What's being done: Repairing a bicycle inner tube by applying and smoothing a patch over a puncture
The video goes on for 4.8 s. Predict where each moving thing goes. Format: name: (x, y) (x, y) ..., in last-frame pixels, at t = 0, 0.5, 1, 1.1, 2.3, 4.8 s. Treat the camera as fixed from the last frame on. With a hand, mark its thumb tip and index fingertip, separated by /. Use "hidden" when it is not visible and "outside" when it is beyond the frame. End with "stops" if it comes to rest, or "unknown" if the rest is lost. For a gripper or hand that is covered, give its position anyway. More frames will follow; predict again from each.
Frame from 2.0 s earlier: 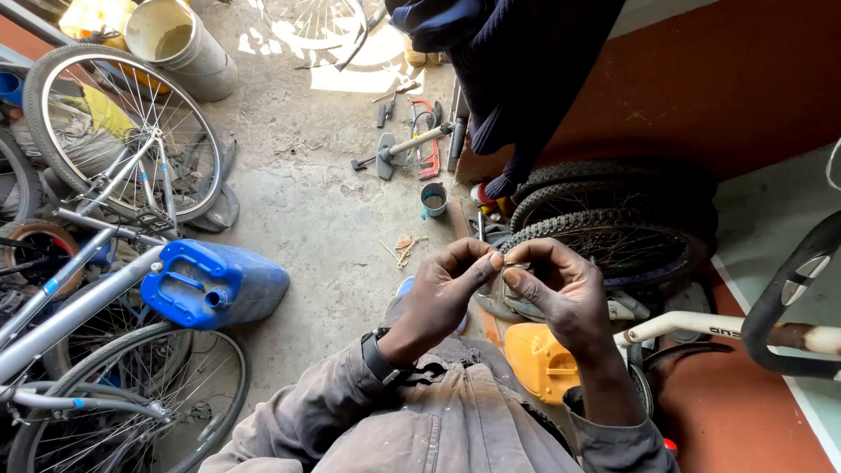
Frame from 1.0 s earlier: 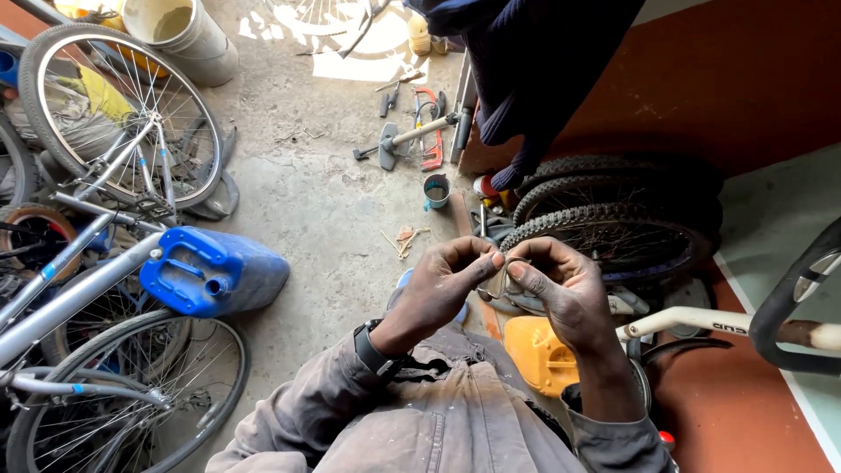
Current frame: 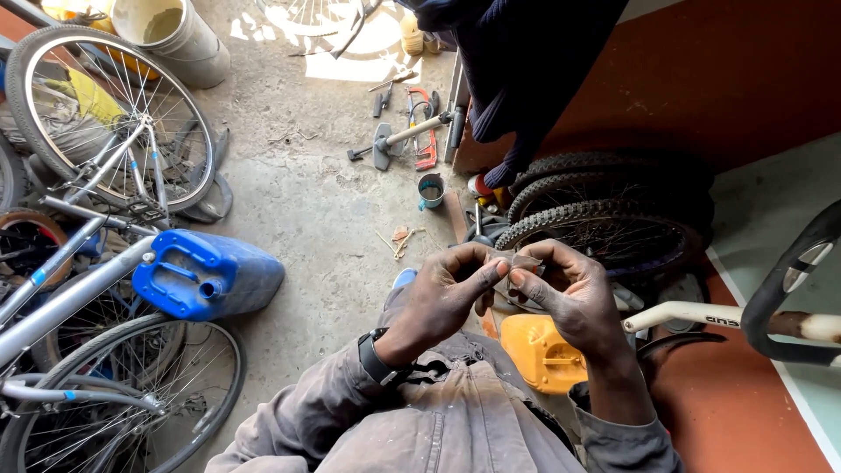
orange and black tube patch: (520, 263) (526, 260) (526, 259) (524, 258) (521, 257) (493, 245)
right hand: (509, 274)/(511, 263) (518, 272)/(521, 261) (520, 271)/(521, 257) (523, 273)/(523, 258) (505, 271)/(503, 263) (525, 265)/(505, 234)

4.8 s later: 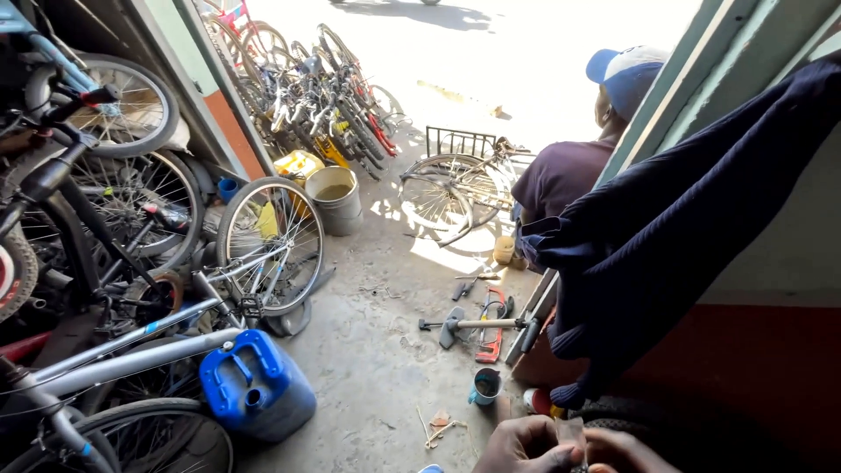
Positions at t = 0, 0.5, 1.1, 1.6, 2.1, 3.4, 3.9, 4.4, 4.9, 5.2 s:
orange and black tube patch: (570, 432) (577, 443) (436, 341) (307, 277) (227, 313) outside outside hidden hidden hidden
left hand: (582, 449)/(571, 452) (564, 456)/(557, 448) (428, 319)/(424, 330) (290, 270)/(302, 278) (214, 313)/(221, 317) outside outside unknown

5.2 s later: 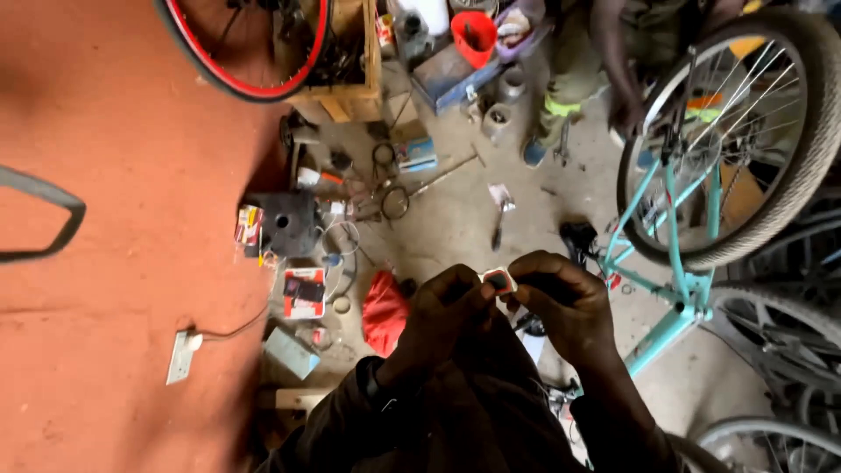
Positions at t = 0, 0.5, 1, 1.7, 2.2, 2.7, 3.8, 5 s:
orange and black tube patch: (497, 281) (534, 75) outside outside outside outside hidden outside
left hand: (495, 289)/(487, 295) (528, 85)/(522, 100) outside outside outside outside outside outside
right hand: (513, 289)/(513, 273) (549, 68)/(545, 65) outside outside outside outside outside outside

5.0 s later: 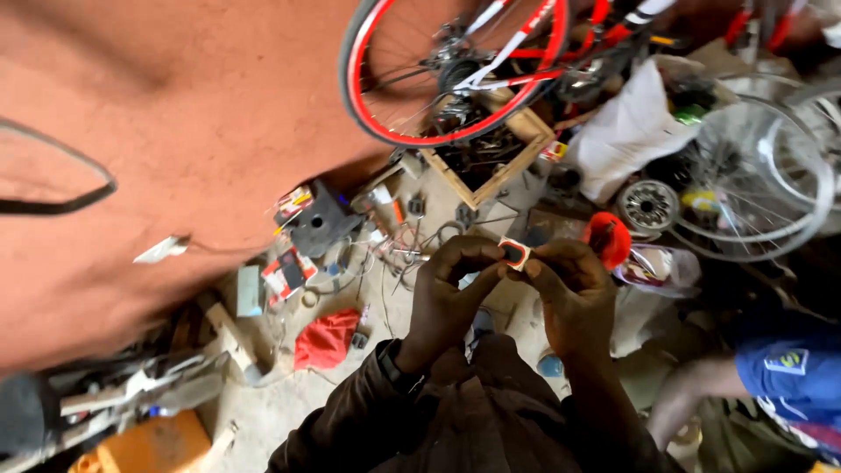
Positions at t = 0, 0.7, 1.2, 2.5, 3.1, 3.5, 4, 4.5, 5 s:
orange and black tube patch: (514, 254) (439, 280) (339, 328) outside outside outside outside outside outside
left hand: (509, 265)/(502, 251) (444, 292)/(427, 283) (320, 367)/(315, 358) outside outside outside outside outside outside
right hand: (530, 265)/(540, 253) (460, 277)/(458, 260) (366, 311)/(361, 301) outside outside outside outside outside outside

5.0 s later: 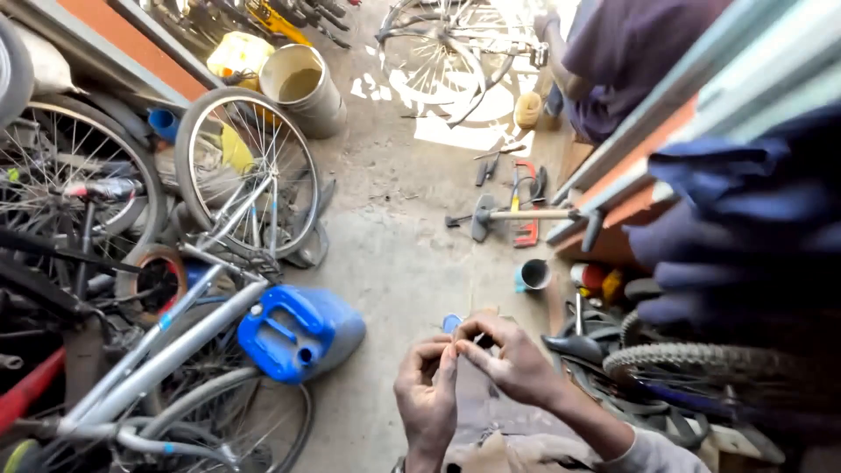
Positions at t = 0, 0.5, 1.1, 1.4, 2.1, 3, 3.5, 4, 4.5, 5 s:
orange and black tube patch: (455, 336) (428, 77) outside outside (460, 31) (462, 38) (457, 34) (455, 27) (459, 47) (462, 56)
silver foil patch backing: hidden hidden hidden hidden hidden (464, 39) (462, 40) (476, 33) (495, 138) hidden
left hand: (451, 349)/(454, 353) (423, 82)/(424, 85) outside outside (458, 29)/(458, 32) (457, 30)/(458, 35) (452, 27)/(455, 32) (449, 23)/(454, 26) (453, 43)/(454, 46) (458, 51)/(460, 56)
right hand: (458, 344)/(458, 348) (431, 81)/(430, 90) outside outside (461, 32)/(461, 36) (466, 44)/(467, 45) (464, 39)/(464, 41) (479, 34)/(478, 36) (497, 140)/(497, 140) (488, 82)/(486, 83)

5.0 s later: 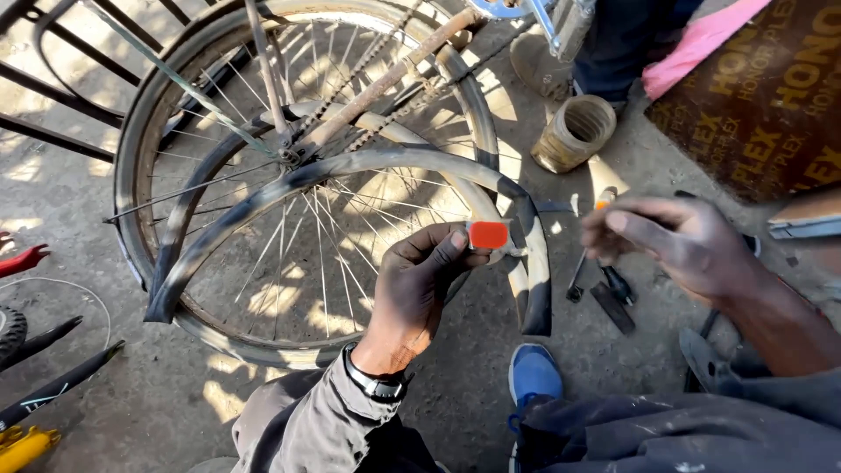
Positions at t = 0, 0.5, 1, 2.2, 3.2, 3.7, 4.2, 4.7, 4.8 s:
orange and black tube patch: (489, 234) (511, 241) (527, 239) (524, 180) (231, 423) (220, 398) (230, 397) (354, 337) (412, 352)
grey bicycle inner tube: (420, 158) (420, 158) (420, 158) (353, 209) (348, 420) (334, 423) (323, 429) (315, 378) (303, 376)
left hand: (464, 234)/(473, 236) (487, 239)/(495, 241) (485, 243)/(498, 245) (431, 207)/(372, 183) outside/(437, 378) outside/(441, 413) outside/(449, 409) outside/(401, 387) (420, 469)/(382, 379)
right hand: (612, 219)/(590, 218) (541, 224)/(528, 226) (552, 226)/(539, 228) (555, 170)/(546, 159) (227, 390)/(237, 407) (222, 362)/(229, 373) (221, 359)/(239, 364) (355, 322)/(370, 307) (417, 335)/(438, 330)

